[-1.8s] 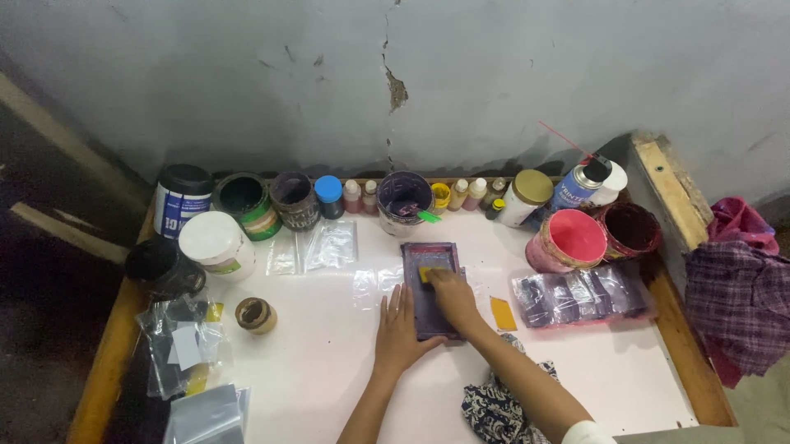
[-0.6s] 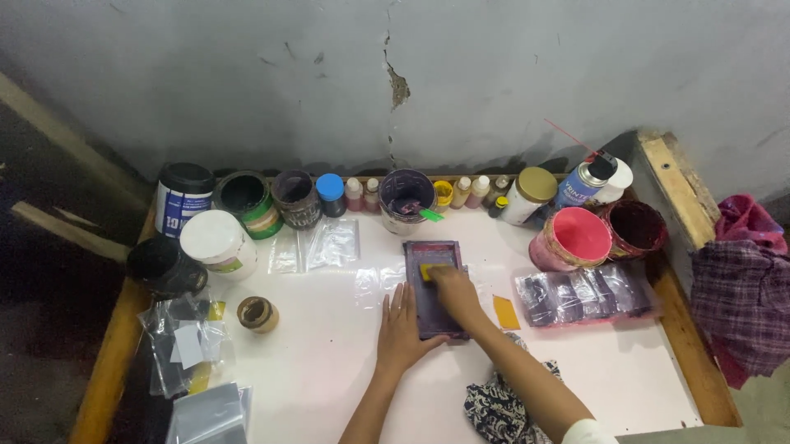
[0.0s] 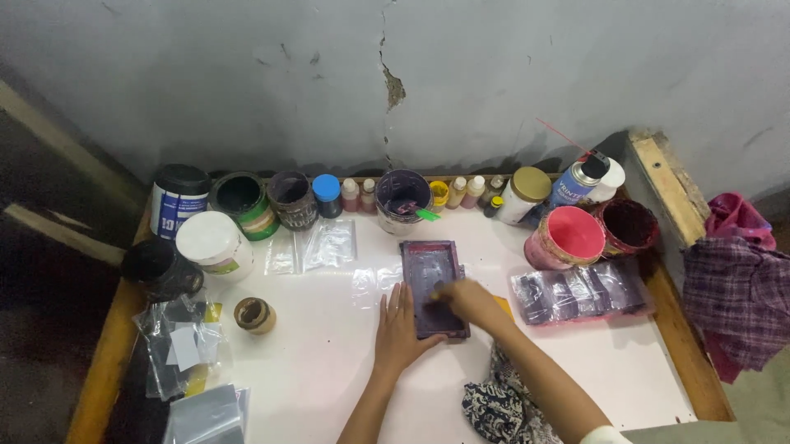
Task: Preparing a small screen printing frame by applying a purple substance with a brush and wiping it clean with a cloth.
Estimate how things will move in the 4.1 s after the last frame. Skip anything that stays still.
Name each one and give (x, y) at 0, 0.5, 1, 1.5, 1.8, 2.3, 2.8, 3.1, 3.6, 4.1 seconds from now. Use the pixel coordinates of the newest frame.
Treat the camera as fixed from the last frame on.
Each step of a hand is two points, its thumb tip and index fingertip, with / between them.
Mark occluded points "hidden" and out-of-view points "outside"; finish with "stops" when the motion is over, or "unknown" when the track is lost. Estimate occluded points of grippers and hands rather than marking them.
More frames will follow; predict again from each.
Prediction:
small purple screen printing frame: (433, 289) (433, 289) (433, 289) (433, 289) (433, 289) (435, 288) (434, 285) (433, 280) (392, 284) (395, 287)
small yellow squeegee: (432, 300) (430, 270) (434, 315) (436, 328) (441, 328) (441, 328) (441, 328) (434, 325) (397, 327) (400, 330)
left hand: (447, 337)/(409, 285) (446, 336)/(408, 286) (447, 336)/(407, 285) (448, 367)/(409, 287) (410, 321)/(397, 304) (415, 310)/(409, 312) (413, 308)/(408, 301) (409, 307)/(404, 298) (369, 312)/(363, 304) (373, 313)/(367, 306)
right hand: (454, 299)/(431, 297) (438, 279)/(425, 271) (436, 333)/(431, 316) (439, 339)/(432, 330) (474, 308)/(473, 293) (488, 321)/(482, 296) (488, 324)/(482, 296) (488, 322)/(483, 296) (477, 314)/(489, 294) (480, 311)/(481, 291)

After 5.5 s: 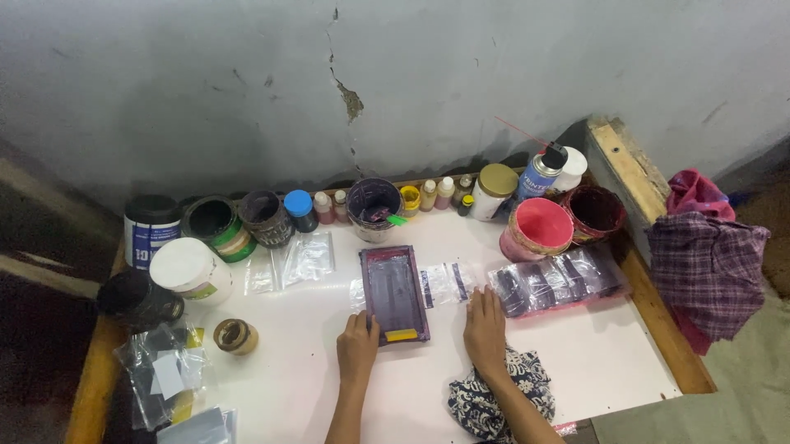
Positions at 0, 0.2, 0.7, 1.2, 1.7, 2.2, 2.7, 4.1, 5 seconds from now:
small yellow squeegee: (401, 334) (403, 335) (404, 335) (404, 335) (402, 334) (398, 267) (397, 276) (391, 297) (391, 283)
left hand: (375, 319)/(368, 312) (377, 319)/(368, 312) (382, 322)/(366, 309) (404, 357)/(363, 299) (411, 340)/(369, 293) stops
right hand: (470, 307)/(476, 287) (469, 307)/(476, 287) (469, 307)/(475, 288) (431, 327)/(431, 305) (406, 342)/(400, 334) (407, 271)/(397, 264) (405, 284)/(400, 280) (399, 306)/(398, 303) (396, 293)/(398, 291)

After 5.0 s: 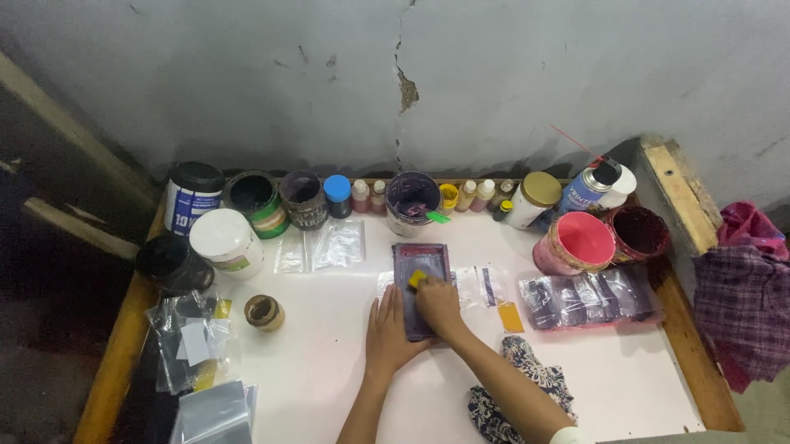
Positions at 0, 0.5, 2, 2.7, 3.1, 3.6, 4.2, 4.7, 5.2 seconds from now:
small yellow squeegee: (418, 280) (426, 269) (423, 262) (421, 274) (422, 308) (425, 294) (418, 281) (421, 321) (423, 261)
right hand: (423, 290)/(424, 288) (428, 271)/(434, 277) (426, 270)/(432, 272) (426, 279)/(428, 283) (433, 322)/(427, 316) (431, 299)/(428, 300) (425, 289)/(415, 278) (427, 332)/(418, 321) (427, 266)/(425, 264)

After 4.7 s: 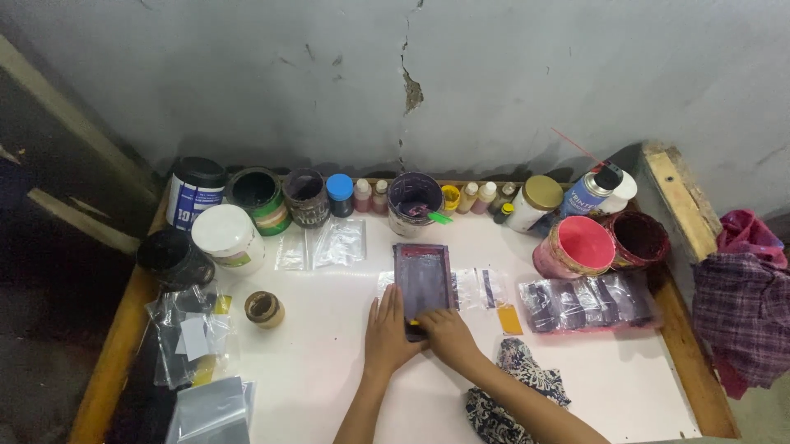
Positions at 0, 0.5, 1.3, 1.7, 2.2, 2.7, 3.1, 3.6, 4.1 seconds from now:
small yellow squeegee: (418, 322) (422, 261) (419, 324) (422, 280) (417, 287) (418, 328) (421, 266) (418, 295) (419, 321)
right hand: (425, 333)/(416, 322) (426, 266)/(424, 265) (431, 337)/(418, 321) (425, 284)/(422, 284) (422, 297)/(414, 285) (430, 338)/(419, 331) (429, 269)/(422, 268) (429, 308)/(416, 291) (420, 339)/(416, 317)

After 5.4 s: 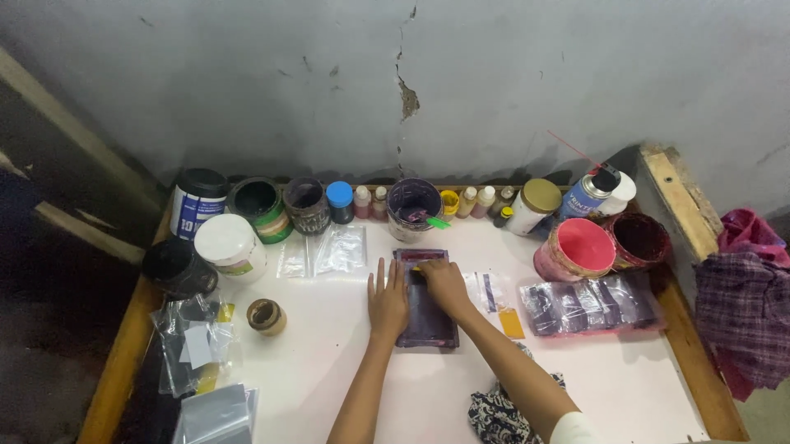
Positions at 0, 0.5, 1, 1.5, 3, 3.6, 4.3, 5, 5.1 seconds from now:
small yellow squeegee: (421, 268) (421, 303) (425, 315) (421, 278) (419, 287) (423, 323) (420, 295) (425, 280) (422, 269)
right hand: (423, 271)/(418, 269) (427, 308)/(418, 302) (432, 320)/(424, 318) (423, 278)/(418, 277) (427, 294)/(416, 287) (433, 328)/(424, 326) (428, 301)/(416, 294) (431, 284)/(425, 286) (428, 271)/(421, 270)

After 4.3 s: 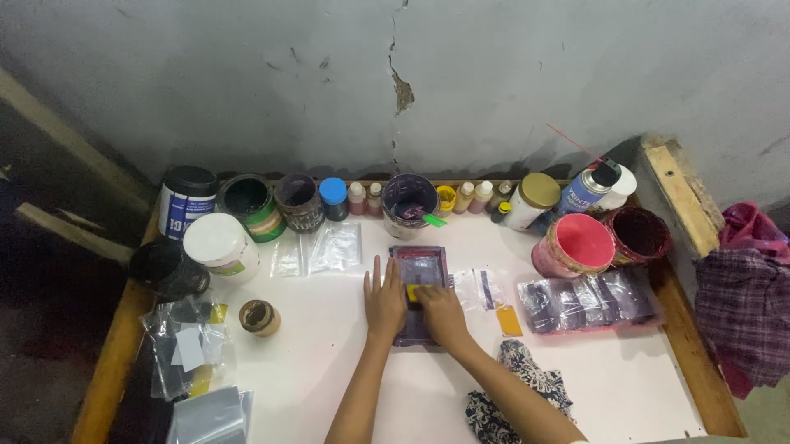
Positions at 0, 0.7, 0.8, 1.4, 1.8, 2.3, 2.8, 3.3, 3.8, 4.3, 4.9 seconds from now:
small purple screen printing frame: (421, 296) (421, 296) (421, 296) (421, 296) (421, 296) (421, 296) (423, 296) (424, 294) (424, 291) (401, 286) (401, 293)
small yellow squeegee: (417, 294) (422, 278) (419, 267) (418, 302) (418, 327) (418, 336) (424, 336) (424, 336) (418, 334) (397, 332) (399, 337)
left hand: (402, 282)/(398, 262) (401, 282)/(399, 261) (401, 282)/(398, 261) (401, 282)/(398, 260) (400, 283)/(398, 260) (400, 283)/(398, 260) (403, 313)/(393, 295) (402, 320)/(395, 306) (398, 318)/(393, 306) (377, 317)/(371, 305) (376, 320)/(369, 307)
right hand: (425, 299)/(413, 292) (428, 283)/(422, 285) (425, 269)/(418, 268) (425, 308)/(416, 301) (432, 336)/(417, 327) (428, 341)/(417, 336) (480, 319)/(489, 298) (482, 322)/(500, 300) (482, 323)/(500, 300) (483, 320)/(503, 299) (488, 318)/(512, 295)

